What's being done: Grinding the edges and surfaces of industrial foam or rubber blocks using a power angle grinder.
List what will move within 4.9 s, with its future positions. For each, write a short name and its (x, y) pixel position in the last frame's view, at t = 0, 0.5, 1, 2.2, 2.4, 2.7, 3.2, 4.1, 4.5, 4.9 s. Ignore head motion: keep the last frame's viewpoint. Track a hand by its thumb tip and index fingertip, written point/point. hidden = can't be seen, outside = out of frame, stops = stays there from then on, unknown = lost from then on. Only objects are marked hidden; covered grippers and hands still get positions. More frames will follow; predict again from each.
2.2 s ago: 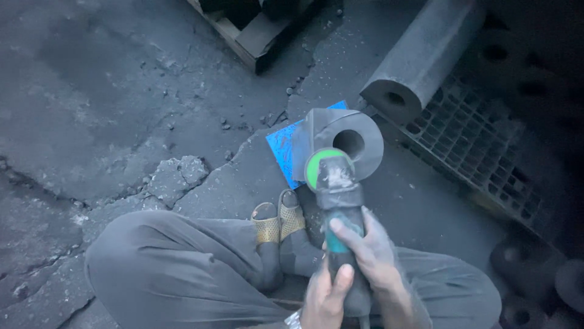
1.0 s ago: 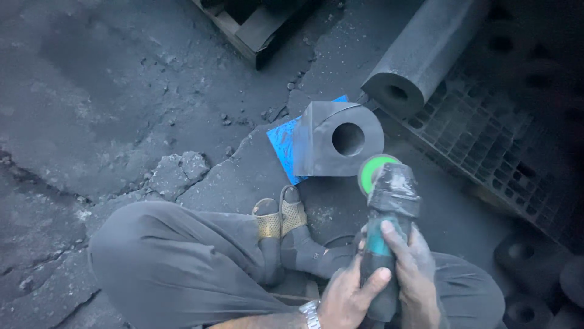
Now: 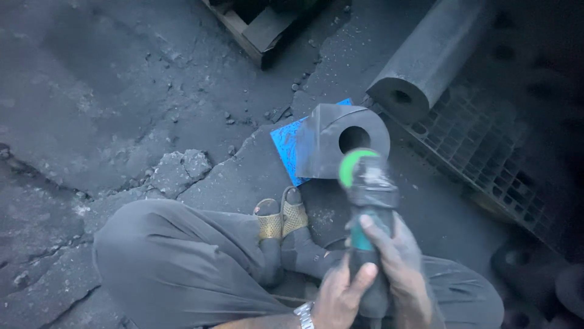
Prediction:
angle grinder with green disc: (371, 221) (358, 214) (351, 202) (403, 229) (393, 228) (373, 230) (380, 232) (387, 221) (366, 213) (358, 212)
left hand: (372, 268)/(370, 246) (363, 258)/(366, 239) (355, 247)/(359, 227) (352, 207)/(350, 194) (379, 266)/(368, 273) (376, 273)/(372, 273) (379, 276)/(378, 266) (382, 264)/(378, 260) (366, 255)/(368, 251) (367, 258)/(368, 260)
right hand: (368, 216)/(364, 215) (354, 210)/(353, 209) (346, 203)/(346, 204) (409, 224)/(393, 222) (393, 222)/(382, 224) (368, 230)/(364, 226) (371, 231)/(366, 229) (379, 218)/(369, 220) (358, 213)/(354, 211) (356, 213)/(354, 212)

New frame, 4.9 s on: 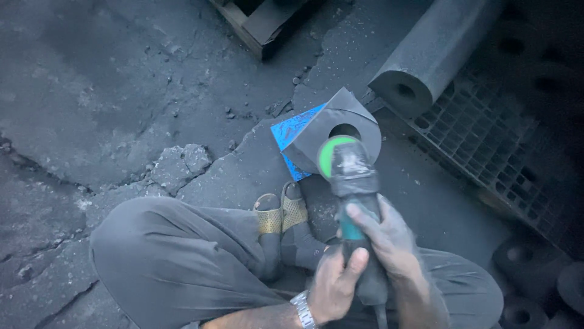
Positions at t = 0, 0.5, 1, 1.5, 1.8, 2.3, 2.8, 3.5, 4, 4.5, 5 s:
angle grinder with green disc: (358, 208) (383, 211) (398, 202) (400, 214) (394, 219) (390, 229) (379, 234) (391, 226) (387, 212) (377, 216) (398, 208)
left hand: (366, 254)/(368, 256) (386, 254)/(380, 256) (397, 245)/(390, 246) (404, 262)/(393, 264) (397, 264)/(389, 262) (390, 275)/(385, 268) (384, 279)/(382, 263) (388, 267)/(382, 267) (384, 256)/(378, 260) (374, 251)/(369, 253) (390, 250)/(380, 252)
right hand: (356, 210)/(354, 209) (378, 210)/(373, 210) (394, 198)/(382, 200) (403, 206)/(393, 205) (389, 219)/(382, 216) (385, 228)/(376, 226) (377, 232)/(372, 231) (386, 222)/(378, 220) (380, 210)/(371, 210) (372, 208)/(363, 206) (393, 208)/(382, 207)

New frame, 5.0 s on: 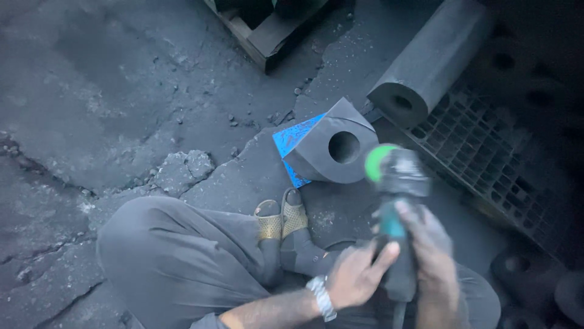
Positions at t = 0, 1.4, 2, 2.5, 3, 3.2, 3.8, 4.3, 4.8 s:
angle grinder with green disc: (401, 210) (371, 240) (366, 229) (379, 222) (391, 217) (439, 244) (426, 263) (398, 250) (374, 237)
left hand: (392, 250)/(382, 254) (363, 286)/(363, 292) (365, 277)/(368, 280) (374, 267)/(377, 267) (369, 272)/(376, 255) (374, 237)/(358, 207) (329, 192)/(337, 167) (369, 236)/(351, 231) (370, 270)/(377, 286)
right hand: (395, 210)/(385, 209) (368, 237)/(361, 238) (363, 230)/(360, 226) (368, 219)/(365, 217) (382, 218)/(378, 211) (445, 240)/(426, 231) (430, 264)/(411, 250) (398, 251)/(386, 241) (379, 235)/(369, 233)

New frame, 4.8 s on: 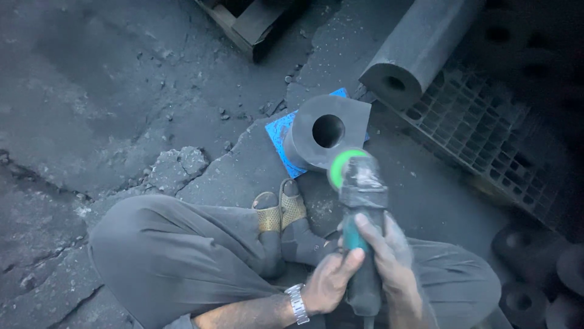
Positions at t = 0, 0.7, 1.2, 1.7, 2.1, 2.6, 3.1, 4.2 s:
angle grinder with green disc: (362, 221) (367, 218) (353, 217) (353, 217) (343, 215) (369, 223) (396, 221) (375, 211)
left hand: (358, 254)/(368, 270) (353, 256)/(359, 260) (344, 249)/(354, 273) (344, 249)/(355, 265) (334, 248)/(352, 254) (361, 256)/(360, 272) (398, 258)/(392, 250) (373, 240)/(384, 226)
right hand: (366, 218)/(358, 218) (362, 212)/(355, 214) (355, 215)/(350, 214) (349, 216)/(346, 214) (340, 216)/(341, 212) (364, 219)/(356, 216) (400, 222)/(390, 214) (370, 216)/(370, 208)

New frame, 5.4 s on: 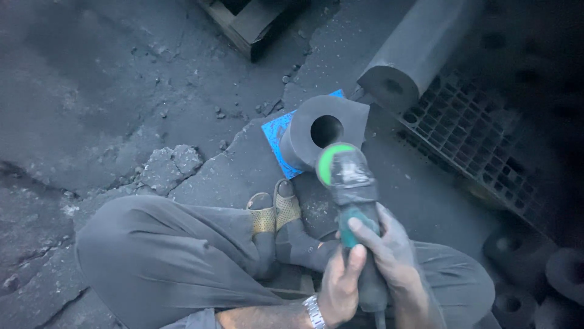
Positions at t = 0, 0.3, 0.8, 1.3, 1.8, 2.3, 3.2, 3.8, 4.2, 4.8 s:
angle grinder with green disc: (358, 218) (359, 216) (366, 222) (392, 236) (366, 214) (351, 212) (366, 208) (393, 203) (382, 210) (373, 216)
left hand: (359, 250)/(370, 240) (358, 247)/(372, 239) (367, 256)/(374, 243) (390, 268)/(388, 256) (361, 244)/(371, 238) (351, 243)/(365, 234) (365, 238)/(374, 229) (391, 233)/(393, 223) (380, 242)/(385, 229) (368, 246)/(380, 233)
right hand: (355, 225)/(354, 213) (361, 220)/(358, 212) (367, 231)/(362, 224) (395, 245)/(383, 230) (369, 221)/(363, 213) (355, 222)/(352, 209) (367, 218)/(365, 204) (395, 211)/(385, 202) (382, 222)/(380, 207) (374, 223)/(377, 205)

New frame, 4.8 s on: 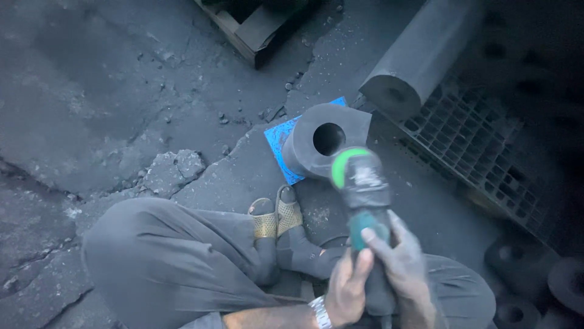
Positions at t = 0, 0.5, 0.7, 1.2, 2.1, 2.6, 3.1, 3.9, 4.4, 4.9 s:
angle grinder with green disc: (369, 221) (352, 221) (370, 227) (362, 225) (359, 222) (360, 222) (365, 226) (344, 203) (383, 235) (376, 212)
left hand: (364, 252)/(376, 238) (350, 254)/(364, 245) (362, 256)/(368, 242) (354, 255)/(365, 243) (351, 251)/(362, 240) (351, 251)/(363, 238) (356, 253)/(362, 245) (345, 235)/(357, 231) (379, 270)/(379, 254) (370, 249)/(372, 231)
right hand: (370, 228)/(373, 210) (353, 234)/(356, 214) (366, 237)/(362, 224) (359, 234)/(356, 224) (358, 228)/(354, 218) (362, 229)/(358, 219) (365, 231)/(361, 221) (346, 218)/(347, 200) (393, 240)/(384, 227) (380, 216)/(368, 210)

